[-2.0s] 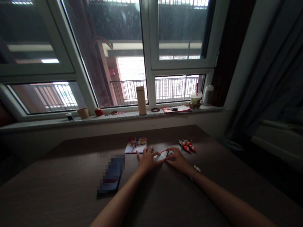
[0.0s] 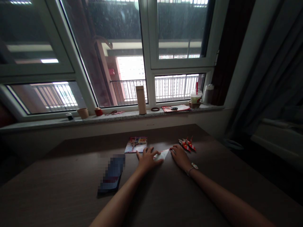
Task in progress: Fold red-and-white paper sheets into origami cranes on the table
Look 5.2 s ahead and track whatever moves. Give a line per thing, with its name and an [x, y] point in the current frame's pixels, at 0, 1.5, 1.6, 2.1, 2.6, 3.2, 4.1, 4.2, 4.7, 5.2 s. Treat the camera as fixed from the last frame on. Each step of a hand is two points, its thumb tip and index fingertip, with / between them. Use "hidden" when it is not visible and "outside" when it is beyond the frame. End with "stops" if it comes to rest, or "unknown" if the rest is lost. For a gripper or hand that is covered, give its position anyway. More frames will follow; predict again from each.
left hand: [163, 161]/[160, 154] [161, 158]/[160, 154] [161, 158]/[160, 154] [160, 159]/[160, 155] [160, 159]/[160, 154] [160, 159]/[160, 155] [161, 159]/[161, 154] [160, 158]/[161, 155] [154, 152]/[155, 143] [157, 157]/[159, 155]
right hand: [172, 150]/[169, 149] [163, 160]/[169, 150] [163, 162]/[169, 150] [169, 156]/[167, 152] [169, 156]/[166, 156] [172, 151]/[169, 150] [169, 155]/[165, 153] [169, 155]/[165, 152] [171, 151]/[168, 150] [170, 156]/[164, 156]

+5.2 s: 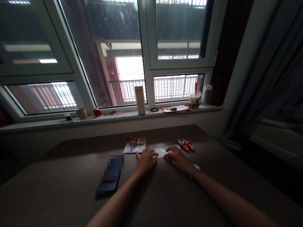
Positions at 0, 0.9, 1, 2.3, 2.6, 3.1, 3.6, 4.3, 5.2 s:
left hand: [156, 158]/[159, 156] [161, 162]/[163, 159] [161, 162]/[163, 158] [162, 163]/[162, 156] [163, 164]/[163, 157] [163, 164]/[164, 157] [162, 163]/[164, 160] [162, 164]/[165, 161] [163, 163]/[163, 158]
right hand: [169, 156]/[164, 157] [168, 156]/[165, 153] [168, 156]/[165, 153] [170, 155]/[166, 150] [167, 159]/[165, 157] [168, 156]/[166, 158] [170, 153]/[170, 152] [169, 153]/[167, 153] [168, 156]/[164, 154]

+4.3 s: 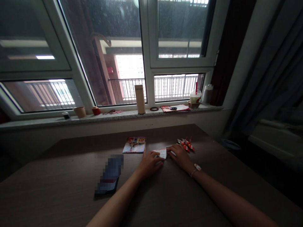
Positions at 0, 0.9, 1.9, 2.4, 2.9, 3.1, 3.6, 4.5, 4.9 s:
left hand: [162, 164]/[165, 161] [163, 163]/[163, 157] [163, 161]/[163, 154] [163, 161]/[163, 154] [162, 160]/[163, 154] [162, 160]/[163, 154] [162, 159]/[163, 154] stops
right hand: [169, 152]/[167, 152] [168, 155]/[163, 154] [166, 156]/[163, 155] stops

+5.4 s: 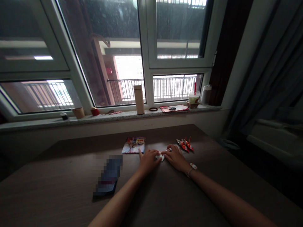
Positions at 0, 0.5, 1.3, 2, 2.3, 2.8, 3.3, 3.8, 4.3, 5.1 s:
right hand: [164, 155]/[160, 152] [164, 155]/[161, 154] [164, 155]/[161, 154] [164, 155]/[161, 154] [164, 155]/[162, 153] [163, 156]/[163, 155] [163, 159]/[164, 156] [162, 162]/[163, 156] [163, 160]/[164, 157] [163, 160]/[164, 157]

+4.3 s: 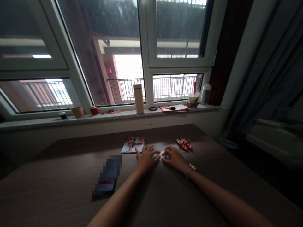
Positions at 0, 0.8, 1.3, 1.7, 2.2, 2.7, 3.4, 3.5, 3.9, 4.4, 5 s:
right hand: [162, 159]/[164, 156] [163, 159]/[163, 156] [164, 158]/[163, 156] [166, 156]/[165, 156] [165, 159]/[164, 159] [169, 154]/[168, 153] [171, 151]/[170, 151] [172, 151]/[171, 151] [170, 150]/[169, 152] [168, 152]/[169, 153] [165, 156]/[169, 153]

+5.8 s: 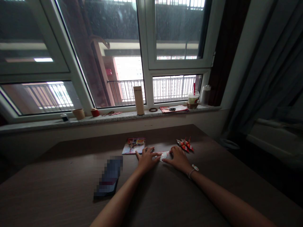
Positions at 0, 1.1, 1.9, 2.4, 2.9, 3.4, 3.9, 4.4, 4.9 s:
right hand: [164, 159]/[170, 154] [167, 157]/[167, 153] [170, 153]/[168, 152] [171, 150]/[169, 151] [171, 152]/[169, 151] [168, 151]/[169, 153] [165, 159]/[169, 152] [165, 161]/[168, 151] [167, 156]/[166, 157]

